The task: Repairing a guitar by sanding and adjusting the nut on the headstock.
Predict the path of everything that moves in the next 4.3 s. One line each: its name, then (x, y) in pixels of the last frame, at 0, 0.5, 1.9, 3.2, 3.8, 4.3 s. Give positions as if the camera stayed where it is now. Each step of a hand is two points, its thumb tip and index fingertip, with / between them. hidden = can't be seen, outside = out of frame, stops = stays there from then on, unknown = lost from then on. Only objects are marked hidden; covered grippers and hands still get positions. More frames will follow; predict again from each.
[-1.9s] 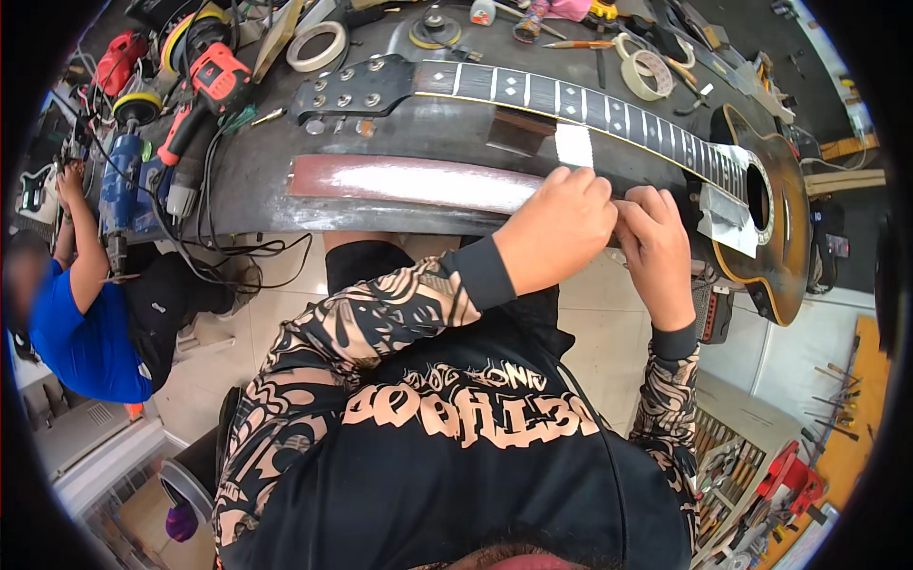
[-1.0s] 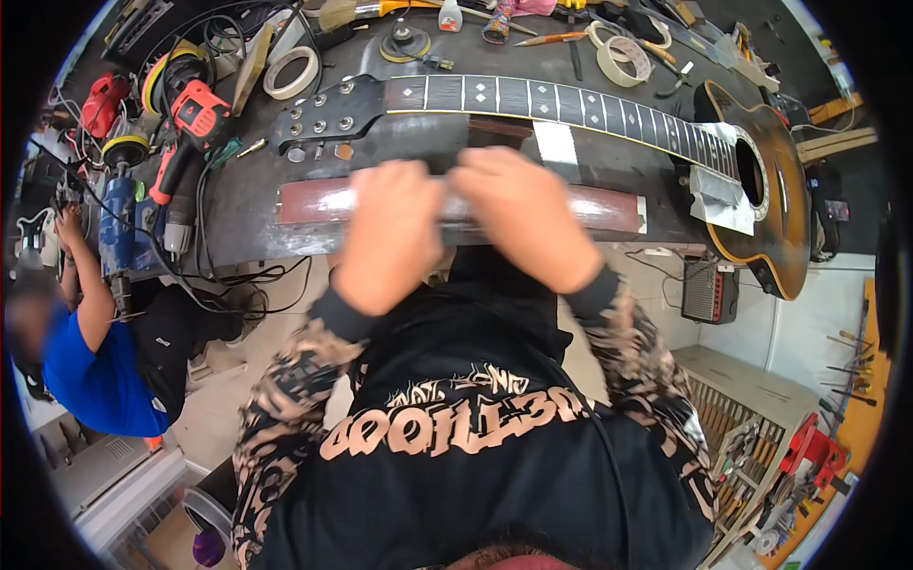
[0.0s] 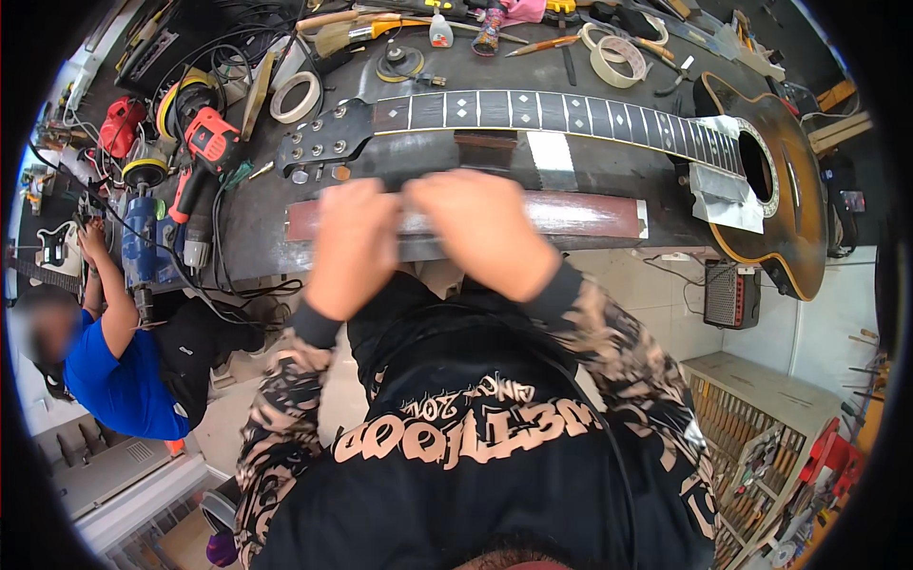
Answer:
left hand: (392, 220)/(397, 213) (362, 227)/(360, 220) (364, 223)/(367, 216) (429, 218)/(433, 209) (514, 226)/(526, 218) (503, 226)/(510, 218)
right hand: (425, 214)/(423, 205) (391, 215)/(388, 208) (398, 207)/(390, 203) (469, 200)/(461, 196) (557, 210)/(559, 203) (544, 214)/(542, 205)

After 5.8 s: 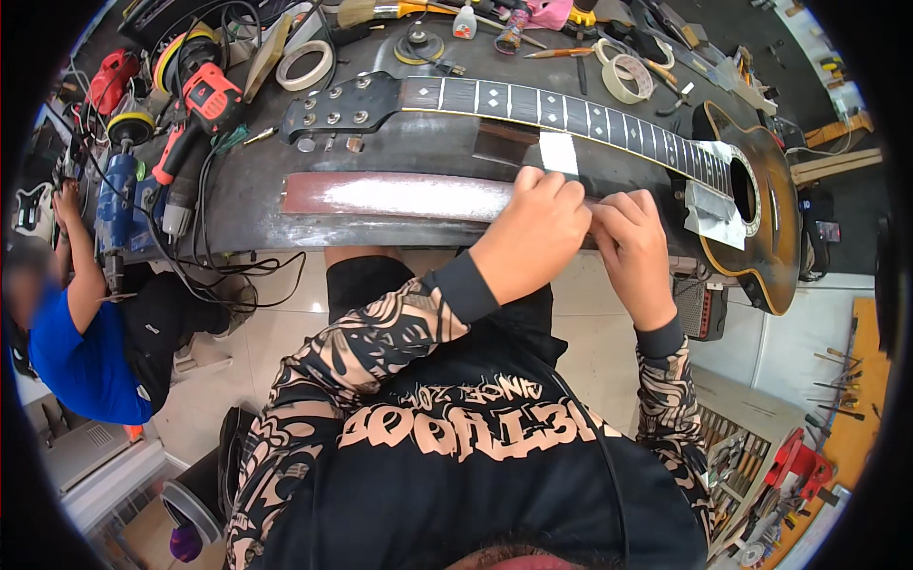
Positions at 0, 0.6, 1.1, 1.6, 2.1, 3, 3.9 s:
left hand: (559, 232)/(570, 226) (542, 227)/(549, 222) (399, 205)/(409, 193) (371, 208)/(379, 199) (535, 222)/(546, 217) (363, 202)/(372, 187) (427, 262)/(431, 250)
right hand: (595, 226)/(595, 219) (579, 221)/(585, 220) (436, 205)/(432, 196) (405, 208)/(403, 199) (572, 219)/(576, 212) (395, 199)/(391, 187) (443, 282)/(451, 266)

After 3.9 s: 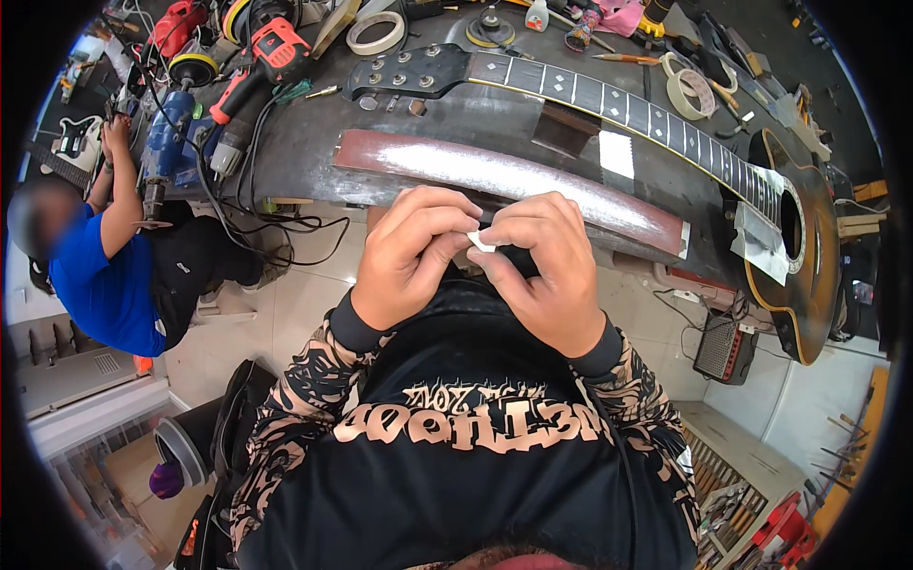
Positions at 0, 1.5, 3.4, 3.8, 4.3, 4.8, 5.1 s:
small white guitar nut: (481, 242) (498, 265) (472, 67) stops
left hand: (463, 234)/(468, 221) (496, 280)/(497, 252) (460, 92)/(454, 49) (464, 92)/(467, 54) (459, 94)/(467, 73) (460, 90)/(470, 71) (454, 88)/(478, 59)
right hand: (476, 255)/(486, 237) (490, 281)/(488, 261) (491, 234)/(483, 211) (487, 237)/(475, 218) (488, 243)/(473, 224) stops

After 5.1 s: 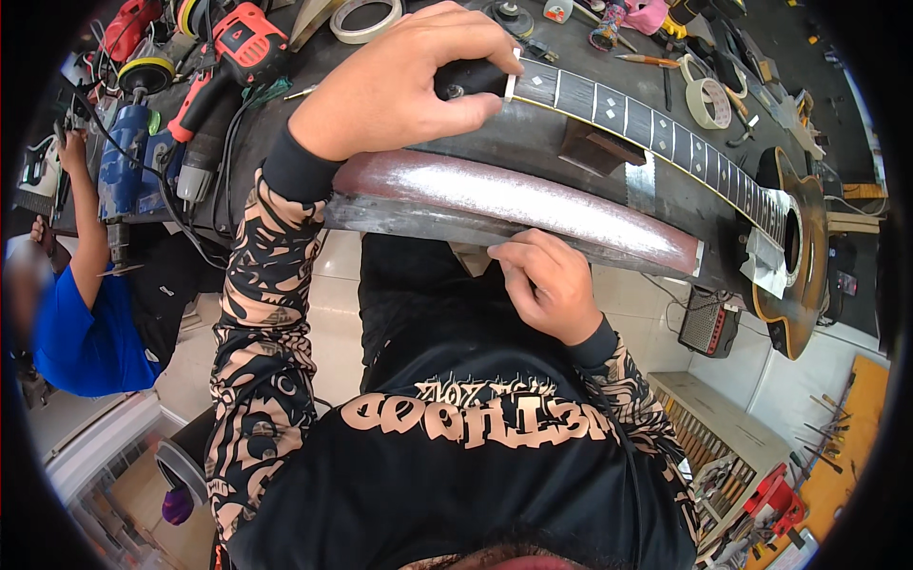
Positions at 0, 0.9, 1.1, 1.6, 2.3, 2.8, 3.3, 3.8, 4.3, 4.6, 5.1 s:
small white guitar nut: (512, 77) (510, 74) (510, 74) (502, 67) (610, 243) (629, 235) (610, 226) hidden hidden hidden hidden
left hand: (485, 99)/(516, 66) (492, 100)/(511, 74) (485, 95)/(513, 75) (479, 91)/(515, 67) (568, 260)/(623, 223) (598, 240)/(624, 224) (583, 231)/(603, 214) (621, 242)/(628, 239) (484, 208)/(500, 197) (629, 244)/(635, 240) (533, 213)/(542, 206)
right hand: (510, 262)/(497, 252) (511, 265)/(495, 254) (511, 265)/(495, 254) (510, 265)/(494, 254) (615, 240)/(601, 229) (632, 250)/(642, 230) (622, 238)/(631, 228) (656, 243)/(660, 235) (536, 209)/(537, 203) (658, 242)/(660, 232) (576, 219)/(575, 209)

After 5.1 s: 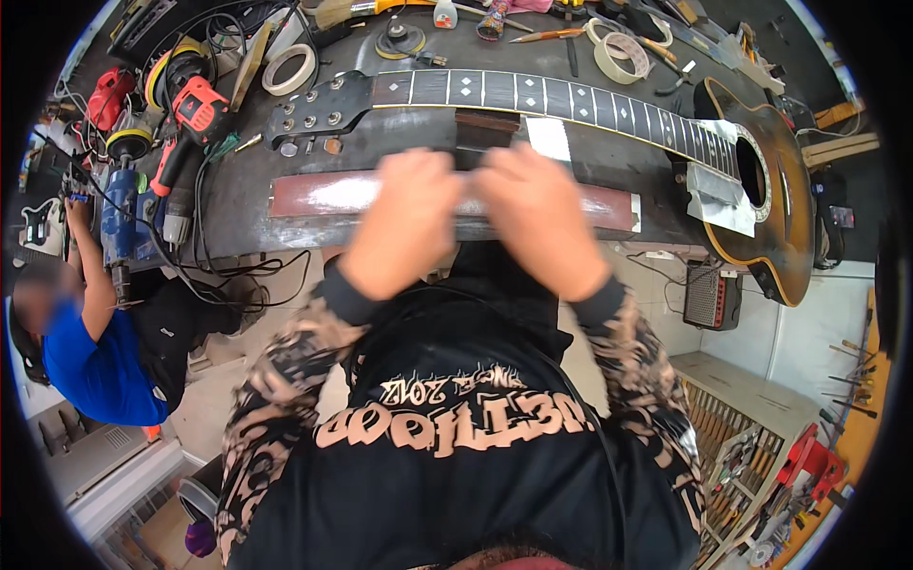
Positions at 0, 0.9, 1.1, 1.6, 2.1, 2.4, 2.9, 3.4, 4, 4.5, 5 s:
small white guitar nut: hidden hidden hidden (363, 223) (415, 278) (433, 273) (455, 286) (456, 285) (483, 235) (486, 196) hidden
left hand: (452, 205)/(457, 196) (569, 211)/(577, 208) (419, 197)/(429, 188) (348, 229)/(357, 222) (404, 267)/(416, 260) (426, 281)/(424, 258) (453, 306)/(445, 280) (450, 304)/(449, 285) (455, 255)/(461, 236) (459, 207)/(470, 196) (509, 214)/(516, 208)
right hand: (493, 201)/(488, 192) (604, 209)/(600, 200) (460, 191)/(454, 184) (375, 260)/(363, 215) (420, 282)/(416, 269) (437, 282)/(438, 270) (462, 281)/(452, 275) (464, 269)/(447, 273) (505, 229)/(501, 225) (508, 204)/(510, 192) (554, 208)/(556, 202)

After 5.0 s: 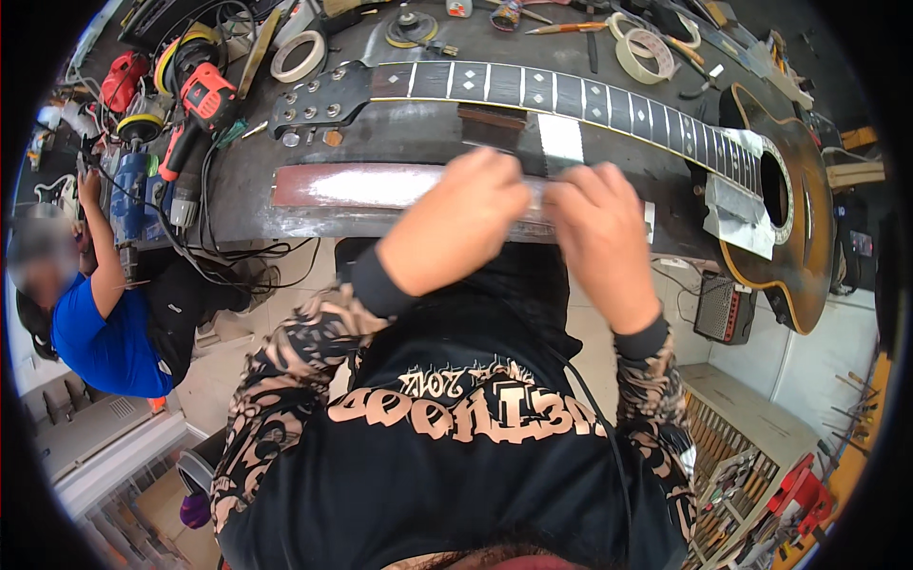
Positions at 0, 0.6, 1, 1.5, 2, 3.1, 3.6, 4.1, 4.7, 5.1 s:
left hand: (511, 214)/(519, 208) (333, 197)/(335, 189) (588, 223)/(584, 215) (413, 198)/(417, 185) (390, 199)/(390, 189) (421, 272)/(410, 259) (425, 279)/(412, 257) (427, 286)/(411, 257) (415, 285)/(402, 265) (415, 280)/(402, 262)
right hand: (559, 209)/(561, 204) (367, 191)/(362, 183) (620, 213)/(614, 199) (452, 191)/(449, 181) (430, 183)/(423, 178) (450, 269)/(447, 251) (459, 264)/(456, 256) (453, 273)/(451, 252) stops

